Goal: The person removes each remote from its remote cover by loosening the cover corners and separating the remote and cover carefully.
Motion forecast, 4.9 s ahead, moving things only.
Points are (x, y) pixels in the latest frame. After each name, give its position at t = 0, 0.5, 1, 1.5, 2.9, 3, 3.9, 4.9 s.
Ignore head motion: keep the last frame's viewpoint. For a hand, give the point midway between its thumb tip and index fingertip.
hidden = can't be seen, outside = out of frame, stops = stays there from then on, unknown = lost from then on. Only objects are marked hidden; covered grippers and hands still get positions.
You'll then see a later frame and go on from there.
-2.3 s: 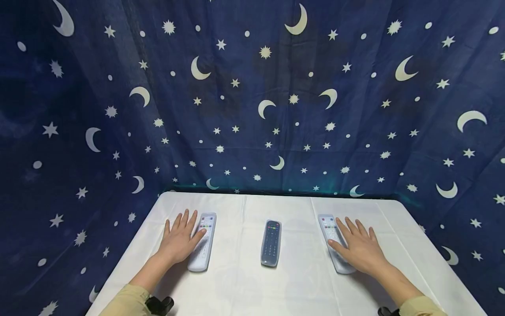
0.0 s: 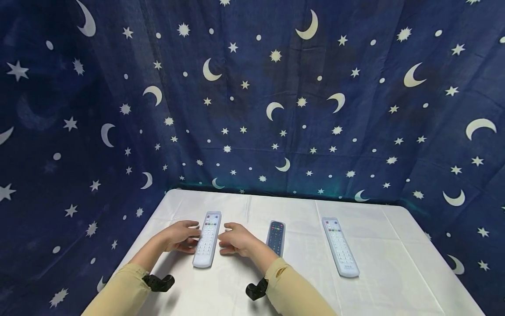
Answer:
white remote control: (208, 239) (210, 238) (229, 228) (244, 226) (241, 230) (240, 230) (241, 236) (238, 237)
translucent silicone remote cover: (208, 240) (210, 239) (229, 229) (244, 227) (241, 231) (240, 230) (241, 236) (238, 238)
left hand: (200, 231) (205, 235) (222, 223) (238, 222) (231, 226) (233, 228) (236, 229) (234, 232)
right hand: (221, 233) (218, 237) (237, 225) (252, 223) (248, 230) (247, 231) (253, 223) (247, 224)

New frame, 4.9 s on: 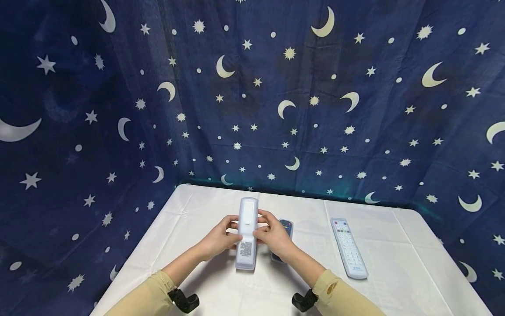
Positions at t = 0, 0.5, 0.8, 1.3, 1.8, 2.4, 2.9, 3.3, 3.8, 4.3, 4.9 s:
left hand: (243, 228) (240, 223) (239, 223) (239, 206) stops
right hand: (256, 221) (255, 217) (254, 218) (253, 218) (254, 210) (252, 201) (253, 202) stops

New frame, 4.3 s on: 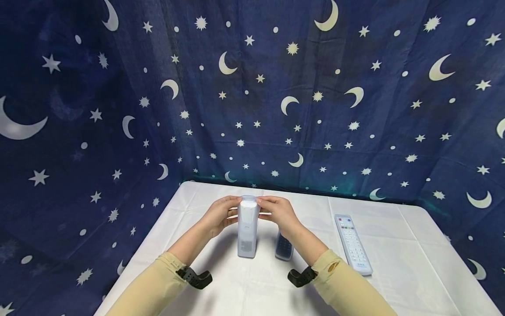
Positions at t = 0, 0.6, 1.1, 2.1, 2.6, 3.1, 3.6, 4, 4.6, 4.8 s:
left hand: (244, 201) (244, 202) (242, 205) (241, 214) (241, 220) (240, 216) (240, 214) (241, 219) (240, 224) (239, 226)
right hand: (258, 201) (257, 202) (257, 206) (259, 214) (259, 220) (260, 220) (261, 218) (260, 219) (260, 226) (261, 230)

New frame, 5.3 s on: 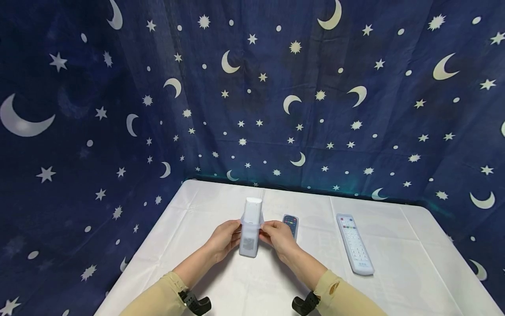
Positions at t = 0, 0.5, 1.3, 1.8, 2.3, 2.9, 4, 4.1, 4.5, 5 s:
right hand: (263, 228) (263, 223) (266, 220) (270, 197) (261, 201) (259, 201) (260, 202) stops

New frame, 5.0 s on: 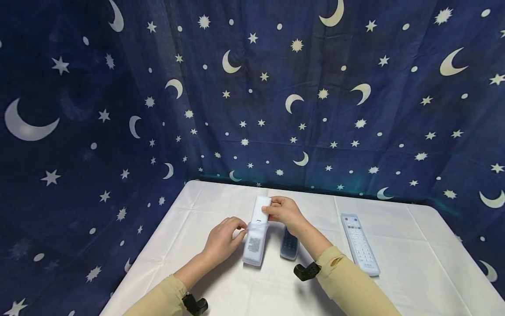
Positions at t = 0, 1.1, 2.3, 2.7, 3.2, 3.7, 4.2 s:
left hand: (247, 231) (266, 228) (265, 238) (256, 233) (246, 229) (249, 229) (249, 235)

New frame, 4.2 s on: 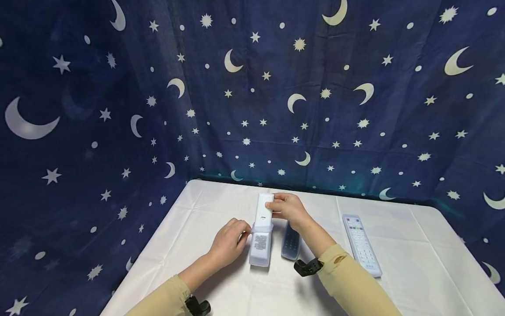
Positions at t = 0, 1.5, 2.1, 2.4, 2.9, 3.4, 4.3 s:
left hand: (250, 235) (265, 238) (259, 238) (249, 229) (253, 228) (251, 228) (252, 239)

